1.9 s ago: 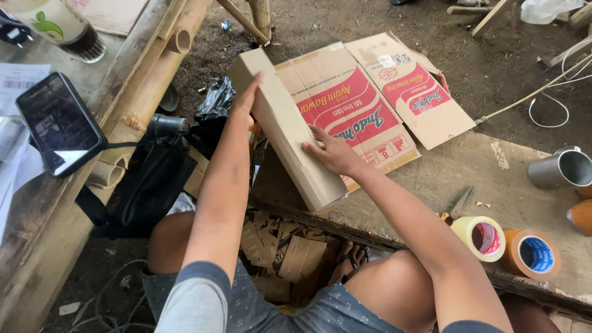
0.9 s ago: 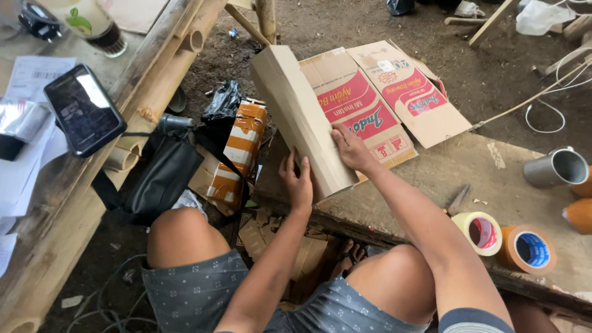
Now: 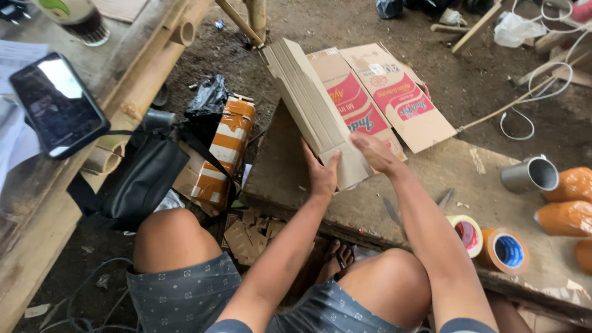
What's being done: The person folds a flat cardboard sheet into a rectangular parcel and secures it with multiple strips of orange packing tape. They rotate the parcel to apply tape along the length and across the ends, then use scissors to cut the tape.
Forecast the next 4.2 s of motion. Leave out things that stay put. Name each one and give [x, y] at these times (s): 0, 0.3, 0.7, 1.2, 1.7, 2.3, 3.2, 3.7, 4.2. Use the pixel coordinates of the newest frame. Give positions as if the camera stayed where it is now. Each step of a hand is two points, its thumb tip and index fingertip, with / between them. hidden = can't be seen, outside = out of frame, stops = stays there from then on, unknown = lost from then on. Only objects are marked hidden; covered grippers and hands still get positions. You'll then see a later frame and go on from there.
rolled Indomie cardboard sheet: [324, 113] [329, 108] [302, 114] [295, 119] [288, 111] [295, 116] [289, 117] [303, 110] [313, 105]
left hand: [339, 150]/[303, 134] [336, 143]/[301, 128] [288, 151]/[265, 133] [302, 158]/[278, 129] [320, 168]/[282, 131] [321, 170]/[284, 136] [288, 152]/[262, 128] [319, 162]/[301, 126] [343, 156]/[326, 117]
right hand: [350, 137]/[343, 136] [341, 141]/[341, 139] [298, 151]/[308, 140] [301, 132]/[297, 142] [259, 104]/[288, 96] [259, 94]/[294, 75] [286, 107]/[288, 107] [309, 104]/[305, 102] [332, 123]/[325, 129]

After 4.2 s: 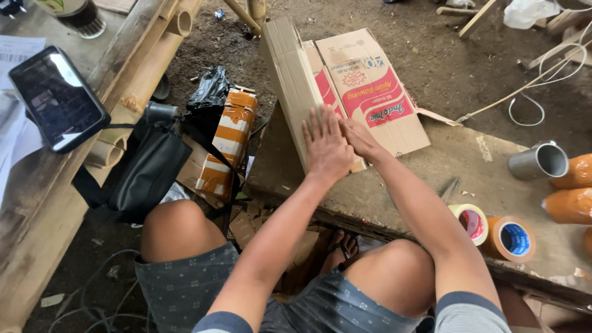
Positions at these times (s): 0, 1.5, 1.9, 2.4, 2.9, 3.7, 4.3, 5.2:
rolled Indomie cardboard sheet: [314, 94] [289, 110] [290, 111] [289, 108] [305, 104] [300, 104] stops
frame-shaped cardboard offcut: [433, 116] [444, 119] [415, 129] stops
left hand: [346, 146]/[328, 106] [271, 158]/[261, 132] [280, 154]/[264, 126] [293, 151]/[255, 129] [303, 157]/[297, 139] [307, 155]/[280, 119] [311, 158]/[276, 120] [291, 145]/[268, 122]
right hand: [335, 113]/[327, 119] [446, 135]/[441, 142] [373, 117]/[379, 111] [285, 123]/[301, 110] [324, 116]/[322, 106] [310, 146]/[312, 108] [299, 81]/[320, 82] [299, 122]/[308, 107]

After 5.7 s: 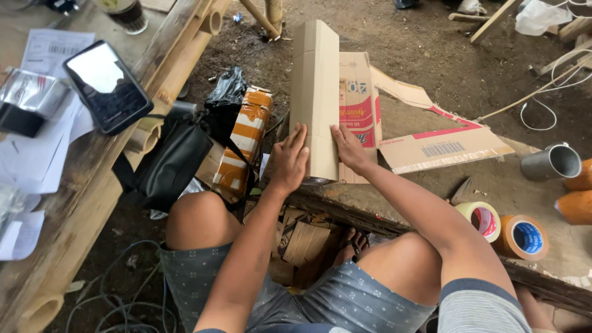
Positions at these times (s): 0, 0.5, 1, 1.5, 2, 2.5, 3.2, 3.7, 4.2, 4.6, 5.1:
rolled Indomie cardboard sheet: [319, 102] [334, 102] [333, 102] [308, 102] [309, 102] [315, 102] [317, 106] [301, 108] [303, 105] [316, 103] [337, 104]
frame-shaped cardboard offcut: [433, 128] [433, 128] [425, 131] [404, 118] stops
left hand: [305, 146]/[302, 123] [344, 153]/[339, 129] [353, 160]/[342, 131] [325, 161]/[311, 123] [332, 158]/[315, 121] [343, 154]/[310, 115] [318, 139]/[308, 117] [296, 147]/[286, 119] [306, 144]/[275, 115] [315, 142]/[302, 122] [352, 145]/[322, 114]
right hand: [335, 128]/[332, 130] [353, 132]/[352, 112] [340, 155]/[341, 116] [324, 85]/[326, 82] [318, 83]/[321, 76] [304, 82]/[324, 71] [321, 128]/[320, 123] [314, 163]/[315, 129] [320, 134]/[323, 130] [335, 135]/[337, 115] [348, 157]/[348, 137]

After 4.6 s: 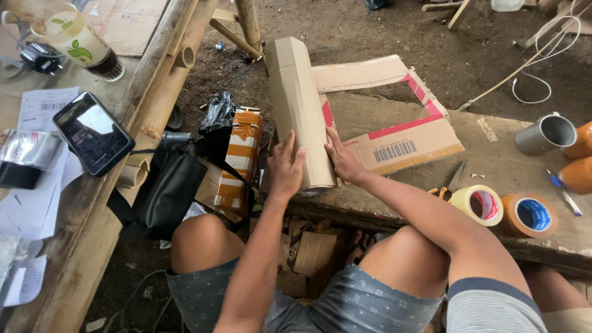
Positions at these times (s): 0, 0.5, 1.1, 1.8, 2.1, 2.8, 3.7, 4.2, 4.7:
rolled Indomie cardboard sheet: [300, 114] [320, 111] [299, 121] [297, 115] [301, 113] [291, 116] [283, 108] stops
frame-shaped cardboard offcut: [384, 116] [384, 116] [370, 129] [364, 145] [368, 150] [365, 143] [531, 81] [369, 125] [427, 130]
left hand: [305, 151]/[290, 134] [341, 148]/[307, 123] [318, 168]/[278, 131] [310, 156]/[282, 116] [308, 159]/[285, 118] [294, 162]/[271, 120] [304, 146]/[272, 114] [312, 147]/[278, 114] [312, 140]/[281, 115]
right hand: [322, 141]/[322, 121] [342, 160]/[338, 141] [330, 172]/[326, 159] [339, 175]/[352, 170] [346, 182]/[361, 172] [407, 93]/[409, 94] outside [396, 156]/[395, 153] [468, 160]/[462, 131]

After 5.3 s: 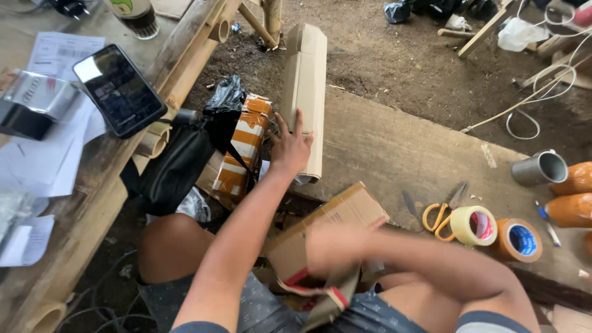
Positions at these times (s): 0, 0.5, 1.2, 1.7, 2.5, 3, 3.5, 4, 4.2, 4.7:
rolled Indomie cardboard sheet: [303, 102] [307, 104] [313, 97] [326, 118] [333, 179] [333, 149] [330, 149] [334, 142] [335, 140] [337, 125]
frame-shaped cardboard offcut: [324, 245] [300, 233] stops
left hand: [313, 134]/[295, 108] [306, 123]/[294, 107] [298, 117]/[309, 121] [343, 193]/[339, 179] [342, 199]/[366, 175] [343, 165]/[347, 133] [335, 168]/[343, 123] [331, 168]/[340, 146] [326, 158]/[334, 140] [332, 137]/[350, 118]
right hand: [316, 265]/[308, 258] [301, 113]/[303, 127] [331, 117]/[322, 124] [354, 156]/[361, 117] [371, 202]/[367, 150] [374, 162]/[357, 127] [353, 179]/[356, 121] [353, 131]/[346, 121] [353, 140]/[348, 125] [367, 123]/[361, 114]

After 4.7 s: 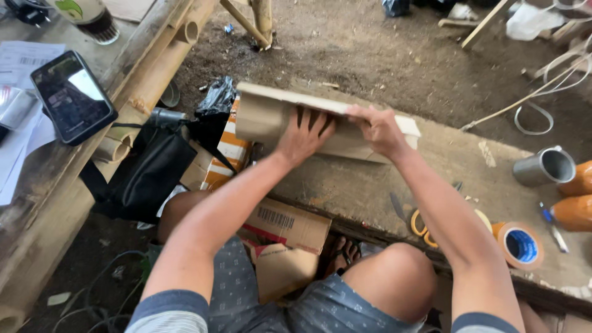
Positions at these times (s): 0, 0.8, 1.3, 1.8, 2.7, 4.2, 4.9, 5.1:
rolled Indomie cardboard sheet: [324, 125] [319, 120] [321, 114] [322, 118] [315, 173] [312, 166] [333, 166] [333, 166]
orange packing tape roll: [516, 245] [516, 245] [516, 245] [516, 245] [516, 245] [515, 237] [348, 135] [342, 138]
left hand: [320, 137]/[337, 117] [306, 129]/[324, 104] [309, 139]/[328, 96] [310, 137]/[322, 102] [321, 179]/[327, 144] [311, 197]/[333, 145] [334, 193]/[322, 135] [317, 162]/[313, 116]
right hand: [354, 121]/[348, 113] [338, 96]/[337, 92] [343, 98]/[339, 94] [346, 102]/[335, 93] [350, 188]/[331, 177] [498, 252]/[512, 241] [352, 163]/[354, 148] [350, 166]/[354, 150]

